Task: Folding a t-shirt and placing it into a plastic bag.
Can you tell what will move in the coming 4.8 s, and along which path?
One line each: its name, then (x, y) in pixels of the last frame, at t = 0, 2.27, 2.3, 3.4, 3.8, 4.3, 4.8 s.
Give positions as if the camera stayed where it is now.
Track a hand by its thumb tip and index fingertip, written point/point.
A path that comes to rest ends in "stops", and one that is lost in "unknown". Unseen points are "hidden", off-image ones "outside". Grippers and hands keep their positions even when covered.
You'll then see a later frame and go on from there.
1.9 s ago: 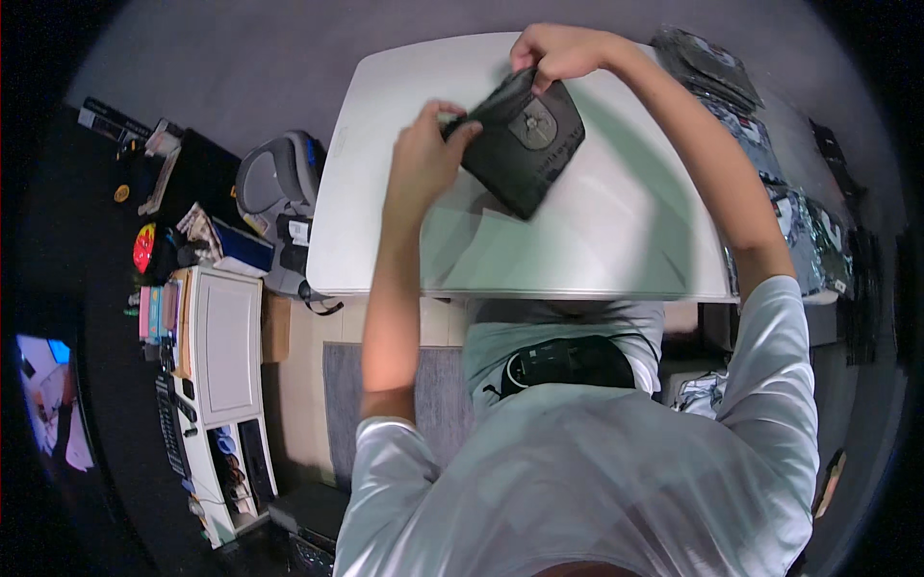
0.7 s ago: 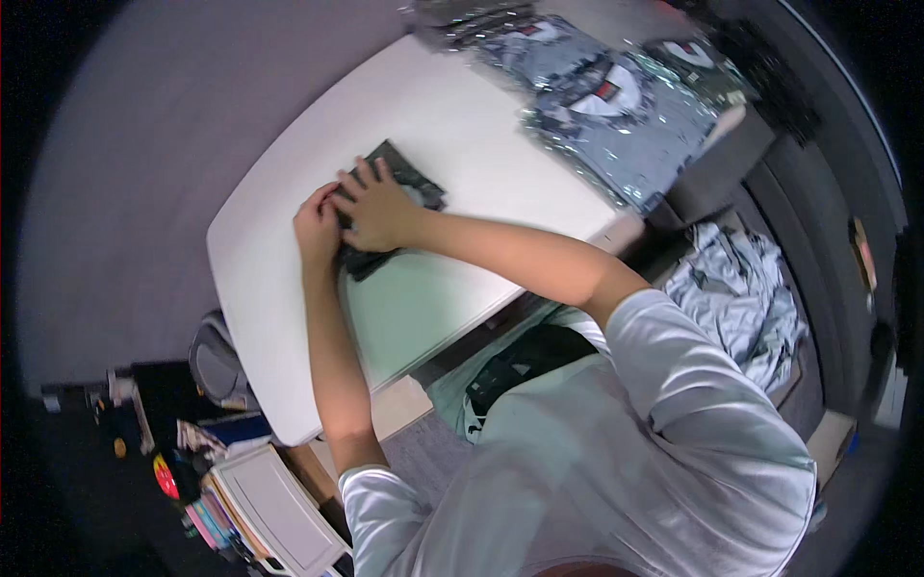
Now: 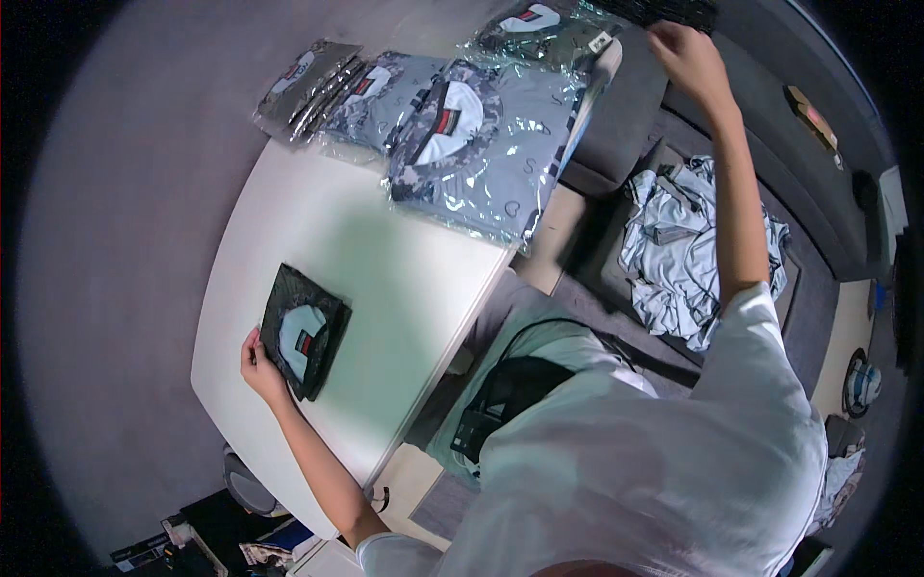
clear plastic bag: hidden (228, 239) (218, 272) (242, 316) (259, 292) stops
left hand: (258, 341)/(258, 329) (231, 347)/(232, 331) (224, 350)/(228, 329) (269, 344)/(235, 338) (254, 345)/(235, 336) (257, 361)/(237, 345) (240, 351)/(239, 347)
right hand: (644, 35)/(646, 28) (271, 237)/(266, 228) (275, 274)/(266, 272) (285, 333)/(268, 317) (277, 227)/(265, 206) (299, 205)/(292, 185) (293, 197)/(285, 178)

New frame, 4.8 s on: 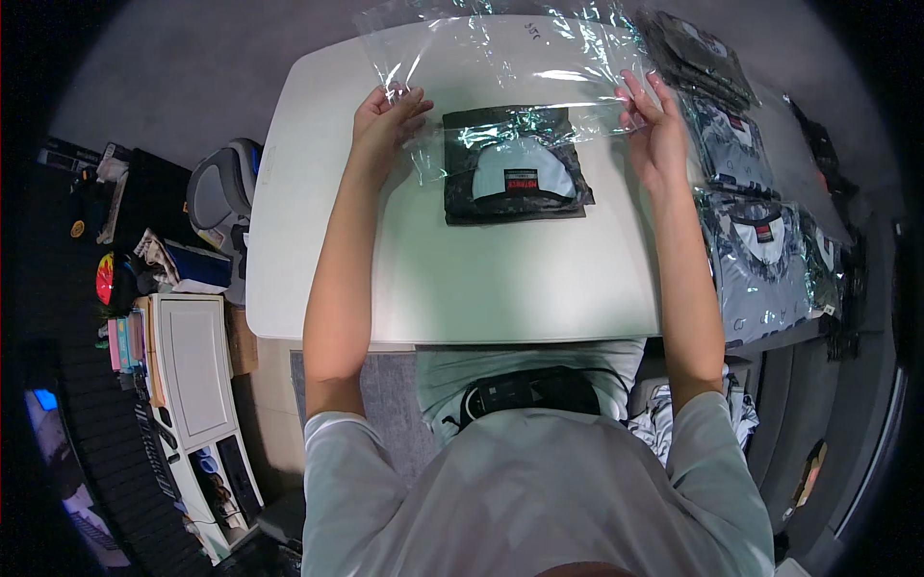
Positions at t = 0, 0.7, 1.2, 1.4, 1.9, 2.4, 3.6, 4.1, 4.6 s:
clear plastic bag: (508, 84) (502, 88) (507, 95) (485, 68) (495, 114) (468, 115) (193, 93) (388, 95) (389, 128)
left hand: (419, 94)/(415, 89) (406, 117)/(368, 71) (392, 106)/(396, 116) (361, 101)/(369, 103) (347, 123)/(355, 132) (371, 103)/(349, 111) (128, 162)/(137, 169) (476, 110)/(457, 99) (458, 162)/(474, 149)
right hand: (641, 97)/(644, 77) (624, 98)/(626, 79) (623, 101)/(619, 84) (625, 99)/(619, 83) (659, 92)/(642, 84) (574, 48)/(571, 71) (569, 116)/(588, 142) (576, 210)/(528, 234) (567, 215)/(518, 222)

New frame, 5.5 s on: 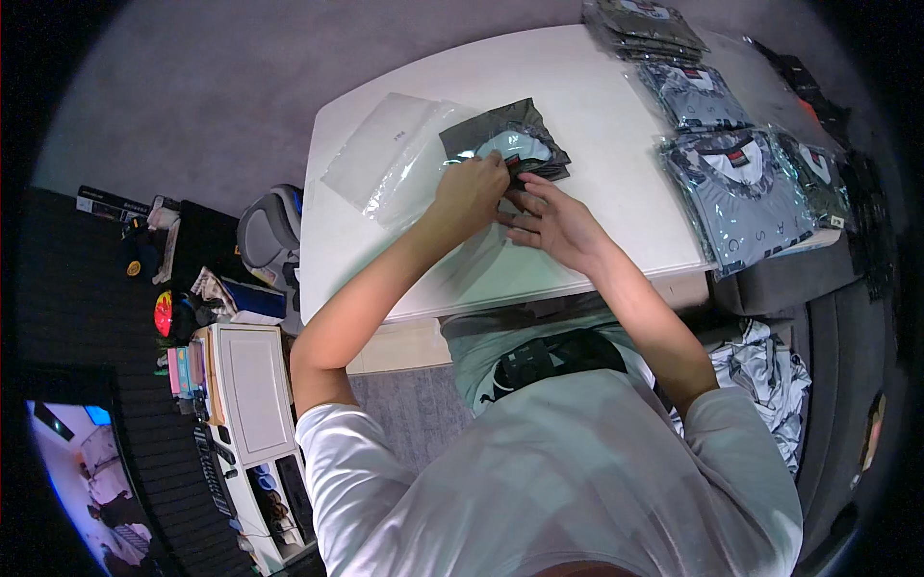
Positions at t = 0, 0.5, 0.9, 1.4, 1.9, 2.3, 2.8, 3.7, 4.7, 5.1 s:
dark olive folded t-shirt: (504, 147) (508, 148) (541, 173) (587, 192) (562, 181) (562, 193) (574, 180) (513, 192) (460, 173) (462, 172)
clear plastic bag: (407, 166) (403, 184) (407, 194) (413, 191) (409, 191) (415, 191) (426, 191) (455, 186) (491, 198) (503, 197)
left hand: (494, 201)/(493, 171) (492, 181)/(486, 167) (478, 176)/(486, 145) (486, 185)/(495, 153) (486, 182)/(504, 155) (480, 183)/(496, 148) (493, 182)/(508, 144) (529, 225)/(558, 165) (607, 243)/(606, 223) (626, 240)/(627, 220)
right hand: (531, 183)/(516, 177) (509, 145)/(495, 156) (556, 167)/(541, 168) (607, 209)/(602, 194) (577, 207)/(572, 184) (573, 220)/(571, 195) (581, 212)/(582, 186) (540, 212)/(520, 204) (479, 155)/(470, 164) (488, 166)/(483, 168)

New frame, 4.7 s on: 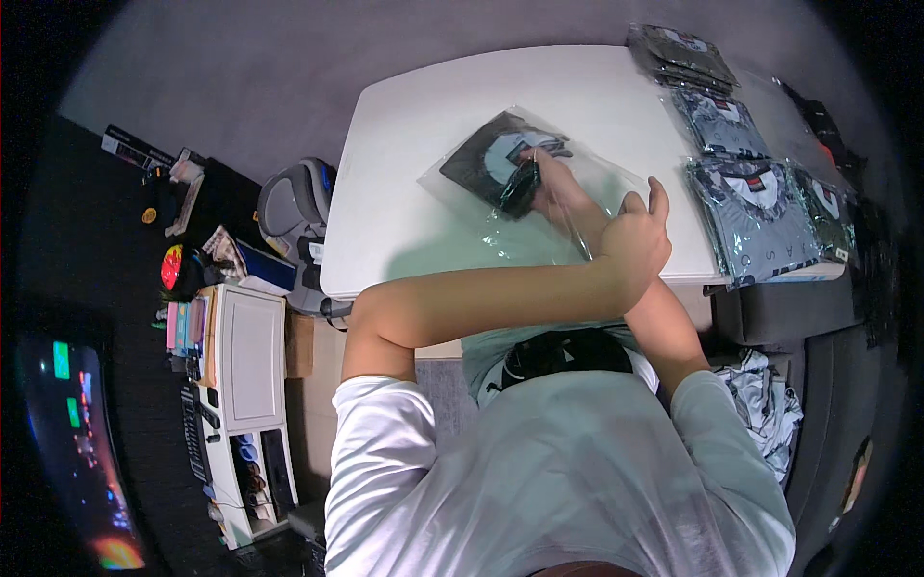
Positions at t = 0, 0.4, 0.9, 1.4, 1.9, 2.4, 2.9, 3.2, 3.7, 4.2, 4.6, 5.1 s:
clear plastic bag: (531, 188) (542, 189) (539, 190) (548, 196) (550, 195) (552, 197) (544, 200) (545, 198) (542, 196) (549, 200) (545, 207) (542, 208)
left hand: (634, 245)/(635, 226) (653, 243)/(655, 226) (646, 244)/(652, 220) (483, 118)/(483, 109) (495, 129)/(492, 119) (495, 128)/(494, 107) (520, 145)/(514, 116) (518, 143)/(517, 119) (511, 136)/(513, 115) (529, 156)/(524, 124) (531, 168)/(521, 127) (516, 168)/(509, 138)
right hand: (525, 147)/(514, 154) (530, 159)/(524, 162) (542, 186)/(543, 180) (540, 198)/(510, 160) (542, 201)/(489, 184) (535, 193)/(485, 179) (543, 229)/(534, 190) (539, 218)/(531, 171) (524, 208)/(516, 157) (560, 243)/(552, 188) (591, 209)/(598, 203) (517, 186)/(539, 134)

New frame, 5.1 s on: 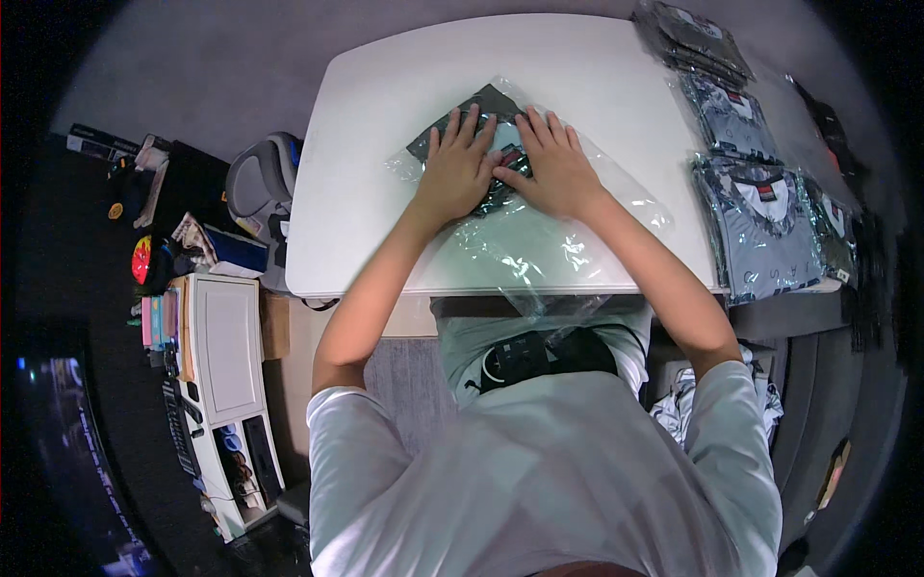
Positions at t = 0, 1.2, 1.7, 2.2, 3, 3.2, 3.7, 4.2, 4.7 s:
dark olive folded t-shirt: (488, 149) (483, 154) (486, 167) (495, 222) (516, 186) (516, 188) (508, 193) stops
clear plastic bag: (527, 199) (517, 203) (514, 210) (499, 207) (511, 182) (511, 183) (511, 185) stops
left hand: (499, 155)/(492, 120) (424, 208)/(421, 209) (447, 232)/(424, 210) (380, 224)/(345, 185) (433, 174)/(410, 158) (445, 201)/(414, 165) (450, 223)/(450, 212) (457, 229)/(445, 216) (473, 150)/(460, 122)
right hand: (499, 175)/(526, 116) (574, 134)/(570, 146) (583, 152)/(576, 165) (632, 135)/(624, 155) (588, 142)/(589, 129) (592, 159)/(594, 135) (591, 171)/(592, 150) (496, 213)/(496, 167) (489, 162)/(494, 127)

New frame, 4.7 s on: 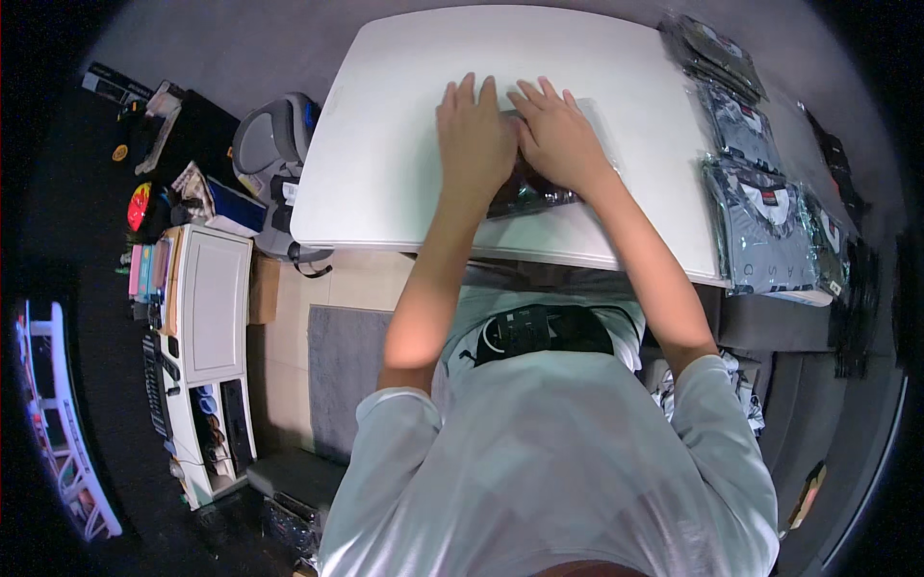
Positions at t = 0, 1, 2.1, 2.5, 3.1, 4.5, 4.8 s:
left hand: (497, 117)/(488, 91) (497, 125)/(486, 110) (503, 131)/(483, 110) (504, 129)/(483, 109) (505, 131)/(482, 108) (490, 116)/(466, 106) (508, 124)/(488, 119)
right hand: (510, 132)/(517, 101) (510, 134)/(520, 108) (520, 164)/(540, 117) (522, 165)/(558, 115) (521, 164)/(552, 113) (514, 227)/(514, 178) (560, 233)/(560, 207)

